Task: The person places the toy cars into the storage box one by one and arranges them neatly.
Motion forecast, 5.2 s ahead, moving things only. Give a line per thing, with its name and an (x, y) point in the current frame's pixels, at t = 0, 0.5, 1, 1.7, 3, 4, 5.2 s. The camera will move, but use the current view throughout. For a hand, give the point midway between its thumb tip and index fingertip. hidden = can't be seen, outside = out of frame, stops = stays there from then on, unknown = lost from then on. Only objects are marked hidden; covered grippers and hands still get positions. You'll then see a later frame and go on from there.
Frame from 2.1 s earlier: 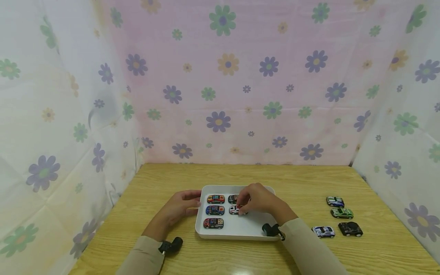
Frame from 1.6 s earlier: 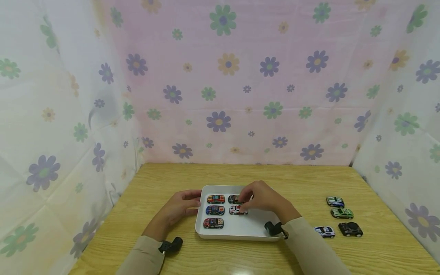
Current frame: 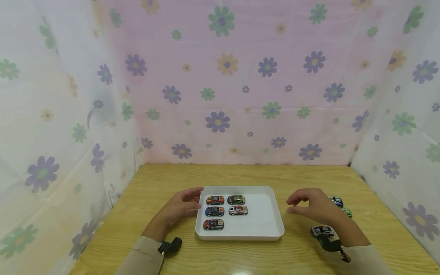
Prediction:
white toy car with dark blue markings: (322, 231) (322, 231) (322, 231) (322, 227) (321, 227) (320, 223) (298, 209)
right hand: (282, 207) (305, 215) (314, 218) (317, 221) (316, 227) (316, 223) (294, 209)

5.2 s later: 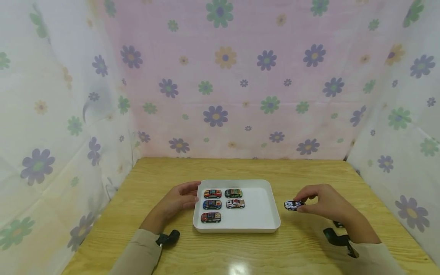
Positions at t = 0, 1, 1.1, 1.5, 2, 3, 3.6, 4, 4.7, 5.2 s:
white toy car with dark blue markings: (294, 205) (271, 202) (269, 201) (259, 203) (247, 209) (240, 214) (238, 217) stops
right hand: (291, 205) (267, 202) (265, 202) (254, 203) (243, 209) (234, 211) (233, 214) (232, 215) (243, 202) (271, 185)

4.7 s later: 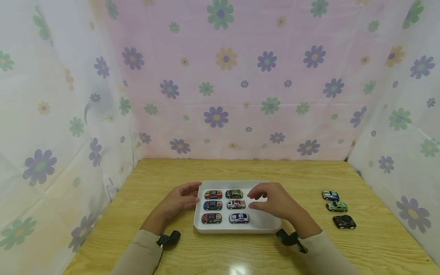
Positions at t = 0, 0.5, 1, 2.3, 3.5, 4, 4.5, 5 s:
blue, white and green toy car: (331, 196) (331, 196) (331, 196) (331, 196) (331, 196) (329, 193) (323, 187) (310, 183)
right hand: (244, 202) (272, 186) (300, 177) (325, 189) (329, 193) (327, 191) (320, 186) (307, 182)

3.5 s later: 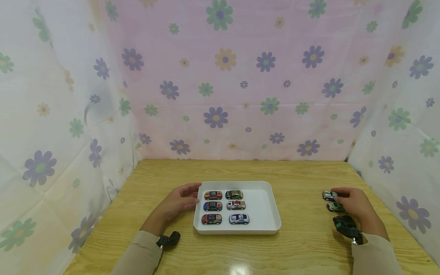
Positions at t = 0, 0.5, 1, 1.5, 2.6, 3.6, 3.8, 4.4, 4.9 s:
blue, white and green toy car: (331, 196) (328, 193) (323, 187) (309, 183) (274, 180) (258, 184) (256, 186) (253, 189) (254, 194)
right hand: (329, 194) (326, 191) (320, 186) (307, 182) (273, 178) (255, 182) (254, 185) (250, 187) (250, 190)

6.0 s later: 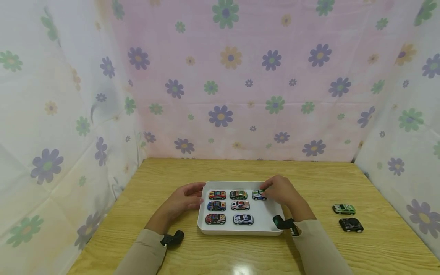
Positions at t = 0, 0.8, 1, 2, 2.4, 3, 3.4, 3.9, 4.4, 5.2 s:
right hand: (257, 192) (259, 186) (262, 186) (301, 186) (325, 189) (339, 198) (341, 202) stops

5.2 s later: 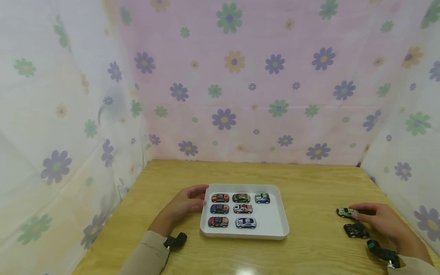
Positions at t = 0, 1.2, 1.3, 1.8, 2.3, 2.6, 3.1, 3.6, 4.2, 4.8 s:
light green toy car: (347, 213) (342, 206) (341, 205) (332, 200) (324, 196) (318, 193) (303, 192) (289, 191) (277, 196) (270, 201)
right hand: (346, 210) (340, 204) (339, 203) (329, 198) (321, 193) (316, 190) (302, 190) (287, 190) (275, 195) (268, 199)

